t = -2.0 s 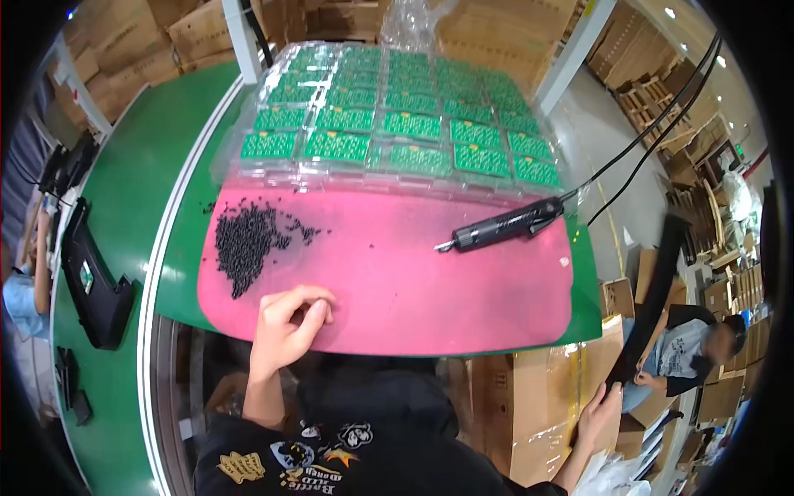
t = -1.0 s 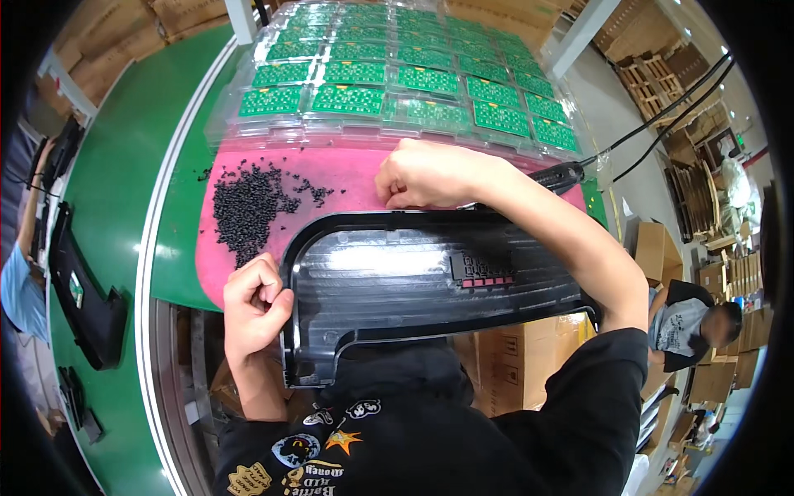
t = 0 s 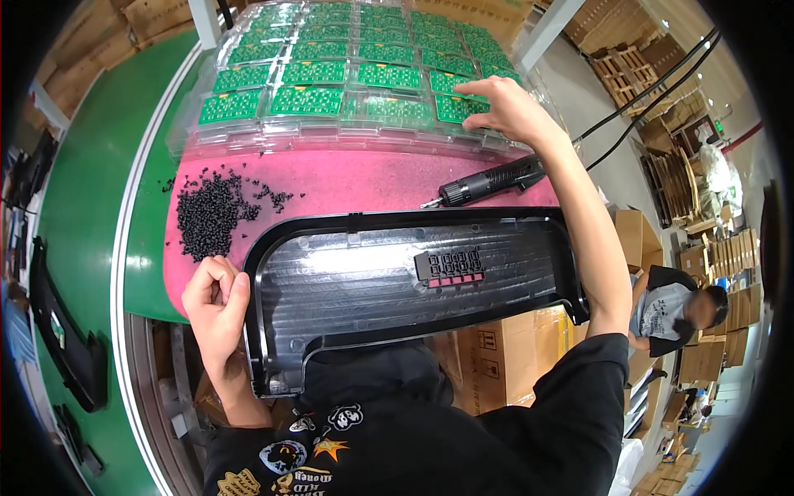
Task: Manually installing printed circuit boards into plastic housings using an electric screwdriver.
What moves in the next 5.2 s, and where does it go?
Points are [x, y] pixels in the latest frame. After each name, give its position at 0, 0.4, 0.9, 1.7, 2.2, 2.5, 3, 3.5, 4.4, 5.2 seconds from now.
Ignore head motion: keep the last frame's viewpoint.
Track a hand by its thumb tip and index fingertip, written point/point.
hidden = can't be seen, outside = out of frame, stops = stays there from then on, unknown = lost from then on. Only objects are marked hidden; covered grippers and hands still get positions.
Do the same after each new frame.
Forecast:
green circuit board: [462, 109] [450, 94] [494, 212] [452, 246] stops
black electric screwdriver: [493, 181] [493, 181] [493, 181] [493, 181] [493, 181] [493, 165] [499, 128] [548, 227] [551, 267] [573, 231]
left hand: [246, 274]/[226, 294] [258, 238]/[241, 237] [431, 245]/[439, 176] [404, 277]/[414, 229] [405, 278]/[424, 211] [406, 257]/[418, 199] [412, 248]/[414, 201] [446, 287]/[438, 268] [428, 266]/[425, 249] [413, 249]/[391, 244]
right hand: [468, 121]/[456, 84] [454, 97]/[471, 27] [519, 234]/[528, 167] [478, 270]/[482, 229] [551, 189]/[569, 154] [520, 152]/[528, 140] [519, 93]/[499, 82] [668, 199]/[613, 169] [671, 335]/[656, 255] [657, 226]/[594, 179]

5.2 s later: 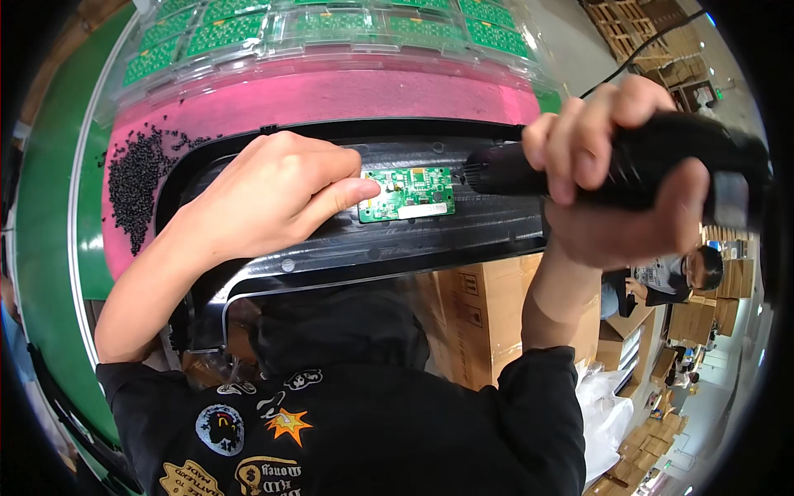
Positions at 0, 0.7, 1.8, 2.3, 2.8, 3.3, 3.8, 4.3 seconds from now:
black electric screwdriver: [614, 170] [569, 105] [533, 221] [498, 199] [350, 141] [298, 102] [261, 71] [337, 48]
left hand: [355, 195]/[325, 191] [355, 215]/[354, 202] [370, 226]/[373, 200] [364, 206]/[367, 203] [362, 182]/[357, 182] [327, 111]/[322, 113] [347, 135]/[315, 139] [344, 157]/[336, 141]
right hand: [717, 186]/[619, 91] [605, 85]/[557, 72] [716, 328]/[695, 178] [747, 326]/[722, 169] unknown

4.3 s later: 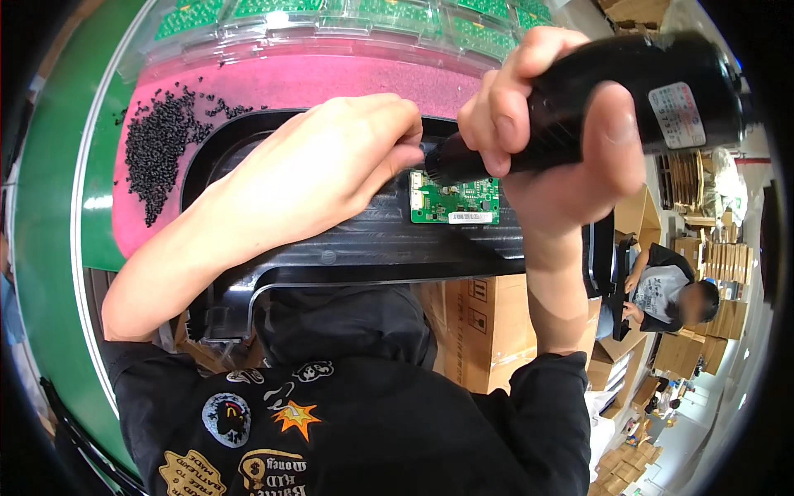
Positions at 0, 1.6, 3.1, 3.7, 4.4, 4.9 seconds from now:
black plastic housing: [397, 208] [397, 208] [397, 208] [397, 208] [397, 208] [405, 223]
green circuit board: [454, 198] [454, 198] [454, 198] [454, 198] [454, 198] [466, 215]
black electric screwdriver: [589, 109] [613, 221] [601, 241] [640, 219] [636, 200] [586, 112]
left hand: [407, 156]/[400, 139] [409, 199]/[422, 163] [409, 209]/[406, 189] [385, 203]/[405, 174] [326, 88]/[366, 51] [236, 323]/[234, 324]
right hand: [646, 109]/[523, 52] [739, 344]/[709, 172] [721, 347]/[695, 215] [709, 241]/[649, 163] [676, 210]/[614, 148] [636, 107]/[614, 97]

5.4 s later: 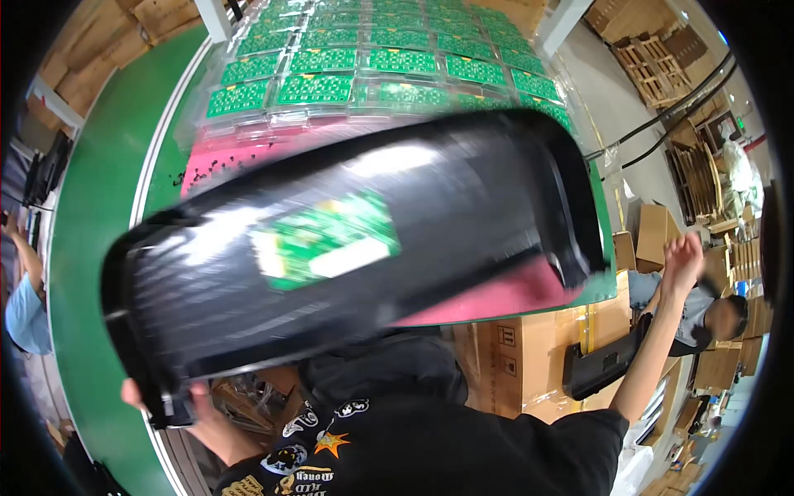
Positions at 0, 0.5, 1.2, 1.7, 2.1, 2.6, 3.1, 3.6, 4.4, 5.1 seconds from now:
black plastic housing: [347, 242] [77, 238] [103, 366] stops
green circuit board: [326, 239] [238, 283] [98, 363] stops
black electric screwdriver: [547, 165] [522, 176] stops
black plastic housing: [605, 363] [608, 355] [678, 276] [443, 291] [432, 276] [427, 273] [420, 271] stops
green circuit board: [548, 109] [548, 109] [548, 109] [548, 109] [548, 109] [551, 78] [513, 194] [458, 264] [453, 264] [460, 257]
left hand: [133, 397]/[141, 331] [84, 348]/[87, 310] [107, 248]/[139, 222] [256, 248]/[242, 235] [253, 279]/[231, 253] [245, 261]/[222, 254] [444, 265]/[443, 155] [421, 288]/[434, 238] [415, 289]/[430, 240] [276, 199]/[288, 172]
right hand: [689, 235]/[682, 238] [586, 342]/[585, 355] [634, 335]/[637, 327] [574, 340]/[578, 334] [556, 126]/[551, 97] [543, 96]/[544, 48] [543, 222]/[555, 124] [494, 285]/[501, 240] [490, 284]/[495, 239] [577, 167]/[590, 132]

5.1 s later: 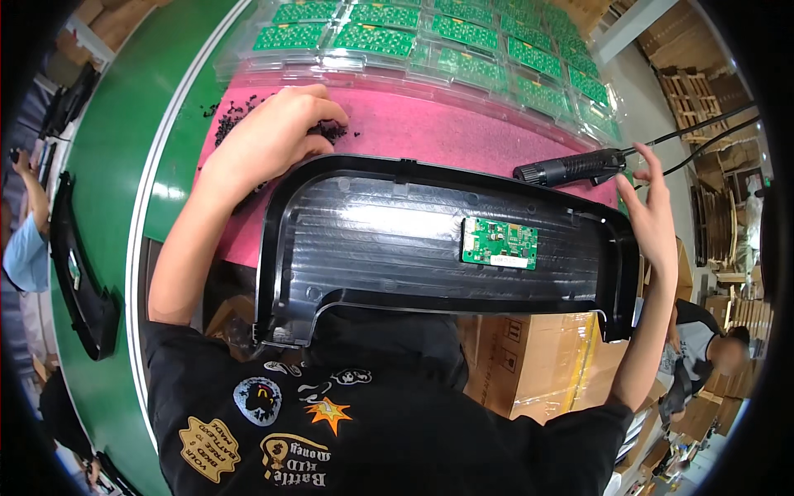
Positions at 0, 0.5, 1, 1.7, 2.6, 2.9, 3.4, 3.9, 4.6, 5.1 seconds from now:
black electric screwdriver: [571, 167] [580, 127] [630, 166] [648, 237] [638, 258] [642, 273] [651, 210] [632, 192] [634, 189] [635, 183]
left hand: [324, 140]/[342, 115] [329, 129]/[345, 113] [465, 158]/[478, 141] [496, 201]/[507, 198] [493, 215]/[500, 214] [476, 223]/[485, 223] [474, 239]/[478, 226] [459, 232]/[464, 224] [462, 232]/[470, 224] [463, 230]/[471, 222]
right hand: [625, 176]/[642, 147] [604, 96]/[591, 86] [701, 156]/[659, 108] [733, 323]/[729, 238] [700, 362]/[713, 268] [698, 369]/[718, 286] [702, 227]/[644, 174] [687, 197]/[626, 163] [716, 238]/[624, 135] [711, 227]/[615, 150]

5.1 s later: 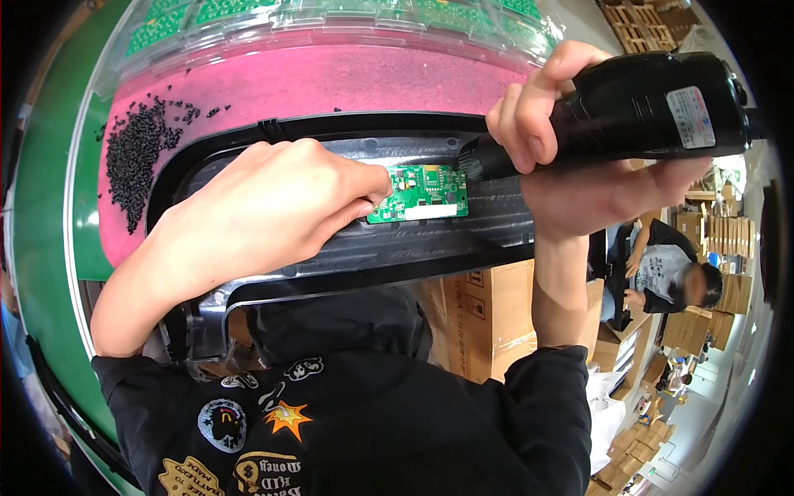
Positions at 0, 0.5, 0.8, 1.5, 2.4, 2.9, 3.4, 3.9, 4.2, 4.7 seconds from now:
black electric screwdriver: [608, 120] [606, 212] [601, 205] [584, 187] [540, 76] [529, 72] [571, 198] [570, 248] [574, 232] [571, 202]
left hand: [355, 208]/[366, 193] [391, 203]/[402, 189] [379, 189]/[385, 172] [355, 162]/[375, 143] [356, 189]/[351, 171] [349, 167]/[344, 157] [371, 185]/[368, 174] [374, 203]/[376, 194] [372, 119]/[359, 118] [365, 165]/[356, 145]
right hand: [715, 181]/[556, 63] [761, 293]/[731, 191] [756, 305]/[740, 190] unknown

